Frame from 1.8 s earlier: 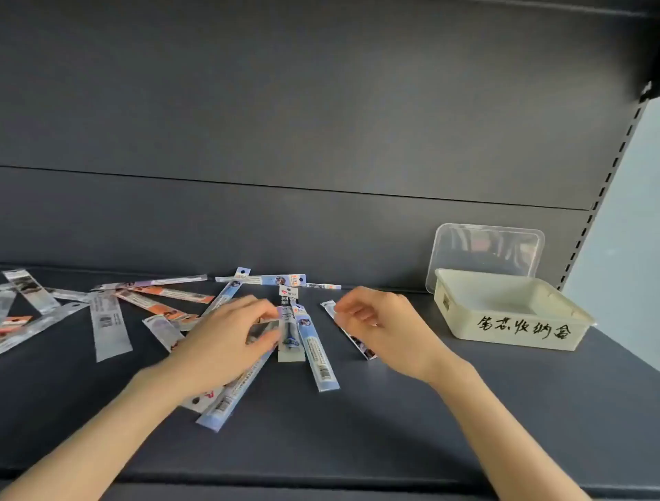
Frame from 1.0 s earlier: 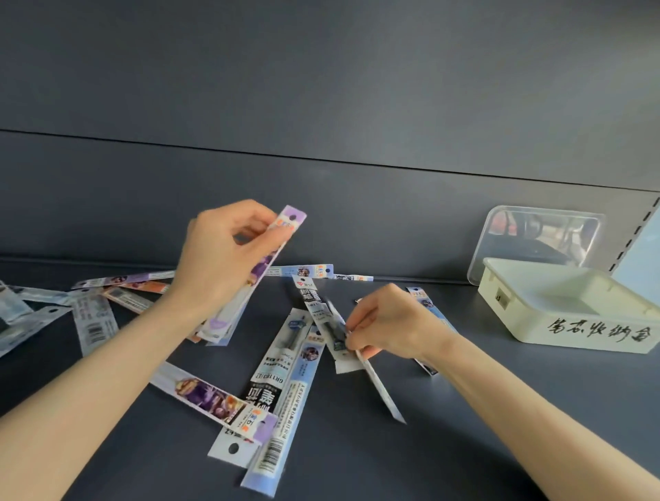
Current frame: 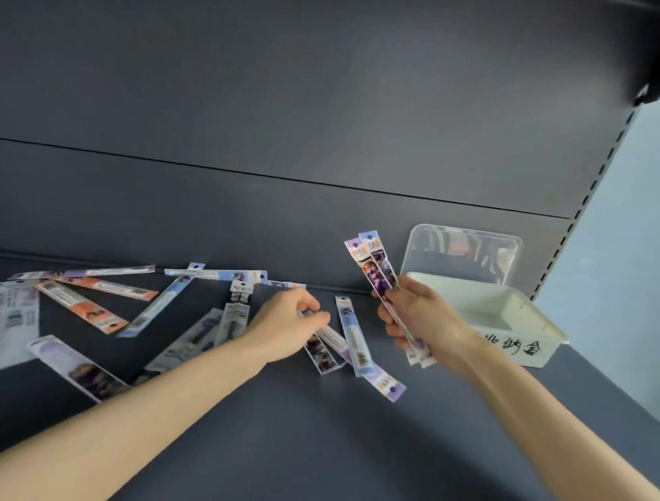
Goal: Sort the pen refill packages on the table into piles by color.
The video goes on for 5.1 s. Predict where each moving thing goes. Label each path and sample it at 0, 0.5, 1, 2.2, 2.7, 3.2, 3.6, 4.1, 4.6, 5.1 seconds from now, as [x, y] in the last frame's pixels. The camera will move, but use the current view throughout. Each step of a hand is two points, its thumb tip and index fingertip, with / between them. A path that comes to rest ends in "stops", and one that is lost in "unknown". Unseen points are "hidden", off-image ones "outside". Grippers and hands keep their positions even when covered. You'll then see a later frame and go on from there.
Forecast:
bunch of pen refill packages: [390, 297] [374, 321] [380, 316] [371, 314] [425, 296] [411, 298] [391, 299] [359, 306] [290, 271] [287, 259]
blue-tipped illustrated refill package: [320, 349] [322, 338] [325, 328] [325, 270] [361, 304] [332, 299] [381, 310] hidden hidden hidden
light blue refill package: [354, 336] [352, 341] [363, 320] [363, 305] [428, 281] [411, 285] [393, 281] hidden hidden hidden
purple refill package: [361, 364] [336, 378] [303, 369] [379, 349] [425, 308] [407, 308] hidden hidden hidden hidden
light blue refill package: [217, 274] [217, 274] [217, 274] [217, 274] [217, 274] [217, 274] [217, 274] [217, 274] [217, 274] [233, 273]
left hand: [328, 310]/[321, 306] [345, 344]/[336, 327] [328, 347]/[314, 350] [336, 280]/[340, 284] [344, 303]/[342, 322] [318, 280]/[299, 254] [381, 275]/[378, 257] [389, 279]/[380, 262] [294, 207]/[286, 233] [241, 272]/[242, 269]
right hand: [385, 292]/[380, 298] [347, 340]/[365, 331] [367, 328]/[363, 323] [351, 340]/[345, 349] [391, 288]/[383, 312] [375, 315]/[361, 314] [351, 317]/[350, 321] [322, 325]/[326, 330] [278, 273]/[279, 288] [268, 257]/[270, 269]

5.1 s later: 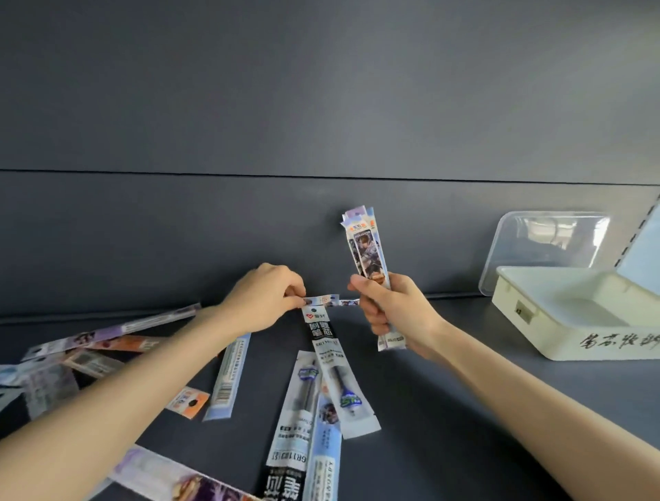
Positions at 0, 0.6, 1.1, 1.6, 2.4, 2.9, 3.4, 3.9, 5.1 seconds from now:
bunch of pen refill packages: [373, 277] [378, 270] [398, 282] [408, 278] [407, 280] [452, 269] [476, 337] [438, 335] [515, 268]
light blue refill package: [304, 301] [365, 273] [389, 283] [397, 278] [395, 279] [450, 268] hidden hidden hidden
blue-tipped illustrated refill package: [343, 303] [343, 303] [343, 303] [336, 304] [335, 285] [398, 282] [479, 369] [448, 353] hidden
white and black refill package: [339, 372] [339, 372] [339, 372] [339, 372] [339, 372] [339, 372] [339, 372] [339, 372] [486, 261]
white and black refill package: [291, 434] [291, 434] [291, 434] [291, 434] [291, 434] [291, 434] [291, 434] [291, 434] [325, 392]
light blue refill package: [324, 455] [324, 455] [324, 455] [324, 455] [324, 455] [324, 455] [310, 471] [295, 487] [311, 443]
left hand: [308, 296]/[306, 292] [362, 247]/[361, 248] [394, 239]/[401, 227] [314, 302]/[313, 293] [301, 276]/[307, 273] [368, 291]/[370, 271] [452, 391]/[428, 371] [345, 398]/[296, 387] [354, 318]/[353, 304]
right hand: [350, 277]/[353, 291] [357, 250]/[334, 278] [363, 297]/[365, 299] [368, 287]/[393, 302] [370, 287]/[382, 306] [401, 267]/[406, 276] [423, 347]/[416, 350] [395, 356]/[405, 373] [445, 258]/[446, 260]

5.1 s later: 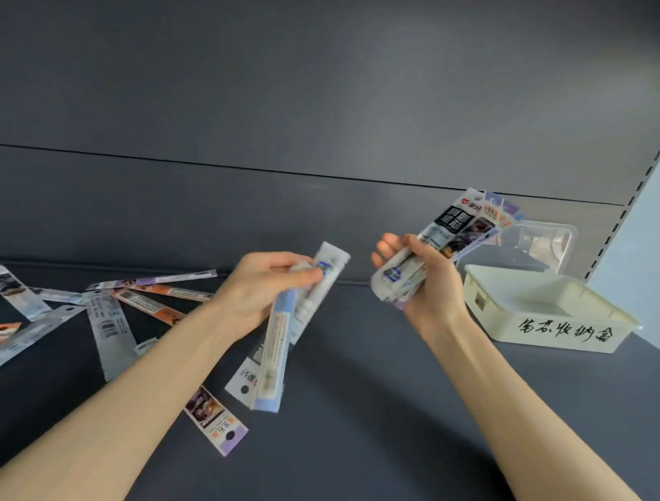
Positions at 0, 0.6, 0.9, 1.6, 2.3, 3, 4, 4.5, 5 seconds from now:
bunch of pen refill packages: [445, 248] [382, 272] [355, 286] [403, 271] [358, 283] [346, 292] [348, 289] [330, 294] [319, 300]
white and black refill package: [430, 244] [369, 272] [341, 288] [392, 270] [333, 275] [328, 288] [323, 290] hidden hidden
white and black refill package: [292, 320] [338, 293] [323, 321] [334, 237] [355, 281] [351, 292] [350, 289] hidden hidden
light blue refill package: [275, 346] [290, 318] [276, 349] [293, 334] [308, 301] [312, 284] hidden hidden hidden
left hand: [321, 274]/[322, 265] [291, 241]/[297, 246] [318, 254]/[320, 261] [297, 245]/[285, 250] [298, 248]/[300, 238] [315, 246]/[324, 238] [309, 243]/[326, 256] [357, 262]/[355, 241] [359, 267]/[358, 242]
right hand: [397, 239]/[394, 238] [334, 281]/[341, 288] [311, 307]/[319, 311] [373, 253]/[359, 262] [319, 298]/[327, 303] [315, 308]/[303, 302] [311, 308]/[308, 287] [292, 341]/[291, 322] [283, 341]/[289, 321]

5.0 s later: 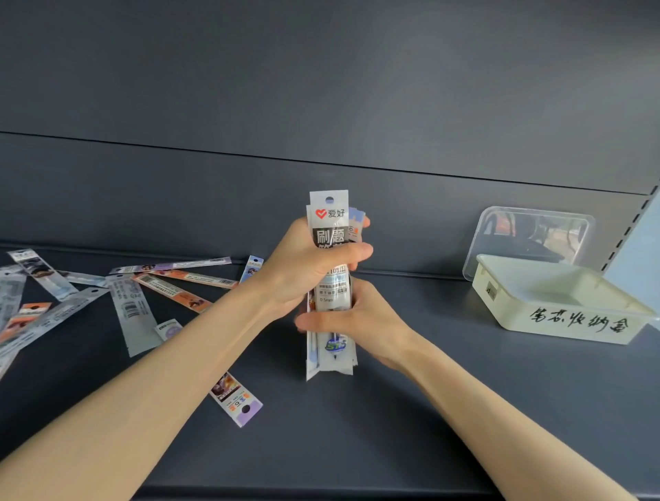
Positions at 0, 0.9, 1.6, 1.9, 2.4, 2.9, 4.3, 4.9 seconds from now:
bunch of pen refill packages: [332, 283] [300, 253] [211, 235] [218, 239] [192, 208] [266, 257] [328, 256] [341, 248]
orange refill package: [174, 293] [174, 293] [161, 277] [165, 274] [98, 244] [214, 302] [275, 263] [281, 249]
orange refill package: [196, 278] [196, 278] [171, 268] [173, 270] [112, 243] [222, 297] [191, 256] [246, 250]
purple refill package: [171, 265] hidden hidden [188, 270] [145, 245] [238, 288] [305, 231] [328, 215]
left hand: [372, 251]/[371, 227] [290, 215]/[299, 210] [178, 285]/[184, 273] [180, 280]/[178, 278] [151, 248]/[152, 250] [233, 290]/[237, 260] [213, 208]/[239, 210] [261, 253]/[262, 253]
right hand: [297, 322]/[303, 303] [267, 276]/[274, 288] [183, 251]/[187, 254] [190, 252]/[193, 248] [166, 240]/[173, 245] [232, 290]/[229, 285] [289, 266]/[284, 264] [293, 248]/[294, 254]

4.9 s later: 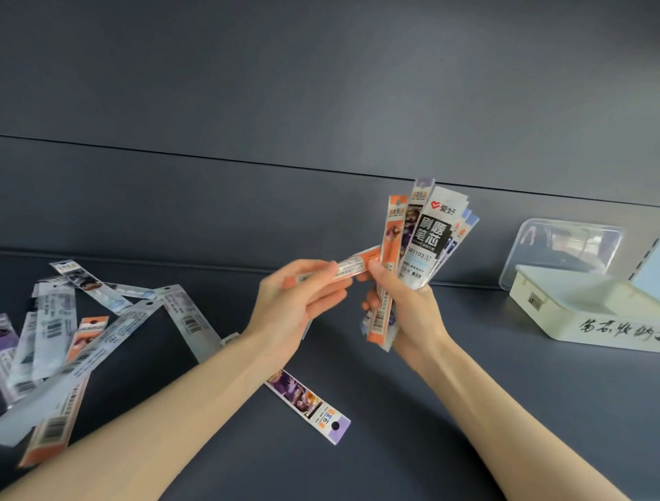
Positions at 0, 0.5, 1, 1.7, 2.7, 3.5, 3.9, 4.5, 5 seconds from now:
bunch of pen refill packages: [415, 263] [404, 266] [367, 293] [393, 285] [414, 273] [340, 290] [303, 280] [146, 247] [109, 250]
orange refill package: [345, 269] [373, 281] hidden hidden hidden hidden hidden hidden hidden
light blue refill package: [304, 314] [304, 314] [304, 314] [324, 284] [391, 277] hidden hidden hidden hidden
purple illustrated refill package: [289, 390] [289, 390] [289, 390] [289, 390] [294, 283] hidden hidden hidden hidden
blue-tipped illustrated refill package: [91, 286] [91, 286] [91, 286] [91, 286] [91, 286] [91, 286] [91, 286] [91, 286] [78, 294]
left hand: [335, 268]/[336, 267] [350, 252]/[357, 252] [398, 264]/[397, 242] [306, 302]/[306, 285] [306, 271]/[312, 263] [382, 265]/[376, 231] [335, 250]/[338, 243] [91, 253]/[105, 252] [4, 314]/[82, 290]
right hand: [366, 263]/[364, 268] [356, 280]/[364, 275] [323, 327]/[323, 300] [349, 292]/[362, 300] [366, 278]/[375, 282] [302, 328]/[301, 304] [265, 319]/[263, 309] [104, 269]/[120, 277] [73, 274]/[89, 281]

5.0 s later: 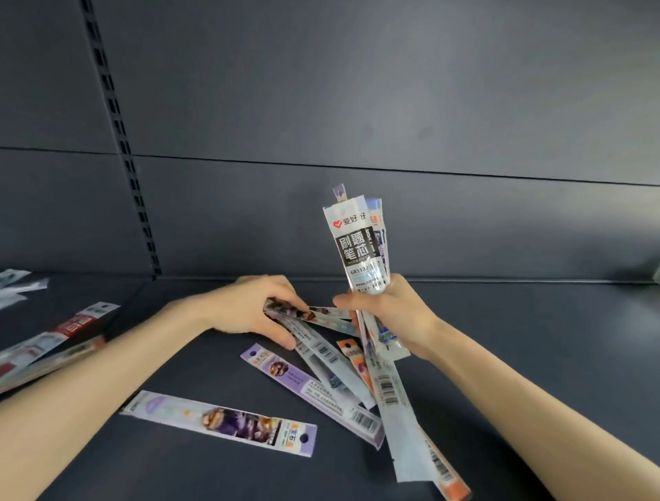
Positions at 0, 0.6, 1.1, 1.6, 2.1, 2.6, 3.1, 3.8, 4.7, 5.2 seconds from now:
bunch of pen refill packages: [366, 274] [366, 278] [380, 261] [510, 246] [591, 263] [573, 282] [574, 277] [592, 320] [633, 335] [611, 326]
blue-tipped illustrated refill package: [320, 318] [320, 320] [305, 288] [426, 235] [490, 241] [523, 301] [531, 287] hidden hidden hidden
light blue refill package: [330, 312] [319, 316] [290, 279] [432, 219] [520, 231] hidden hidden hidden hidden hidden
white and black refill package: [325, 353] [332, 351] [328, 295] [492, 284] [576, 290] [562, 300] hidden hidden hidden hidden
left hand: [301, 347]/[315, 313] [294, 318]/[307, 313] [302, 271]/[309, 264] [443, 246]/[439, 177] [505, 208]/[503, 205] [524, 242]/[520, 246] [614, 253]/[589, 229] [634, 291]/[629, 279] outside [638, 181]/[651, 195]
right hand: [335, 300]/[348, 306] [334, 302]/[331, 302] [338, 294]/[328, 284] [477, 289]/[444, 268] [560, 294]/[526, 281] [541, 306]/[511, 276] [552, 326]/[522, 297] [561, 363]/[551, 325] [561, 370]/[570, 325] [555, 360]/[552, 316]

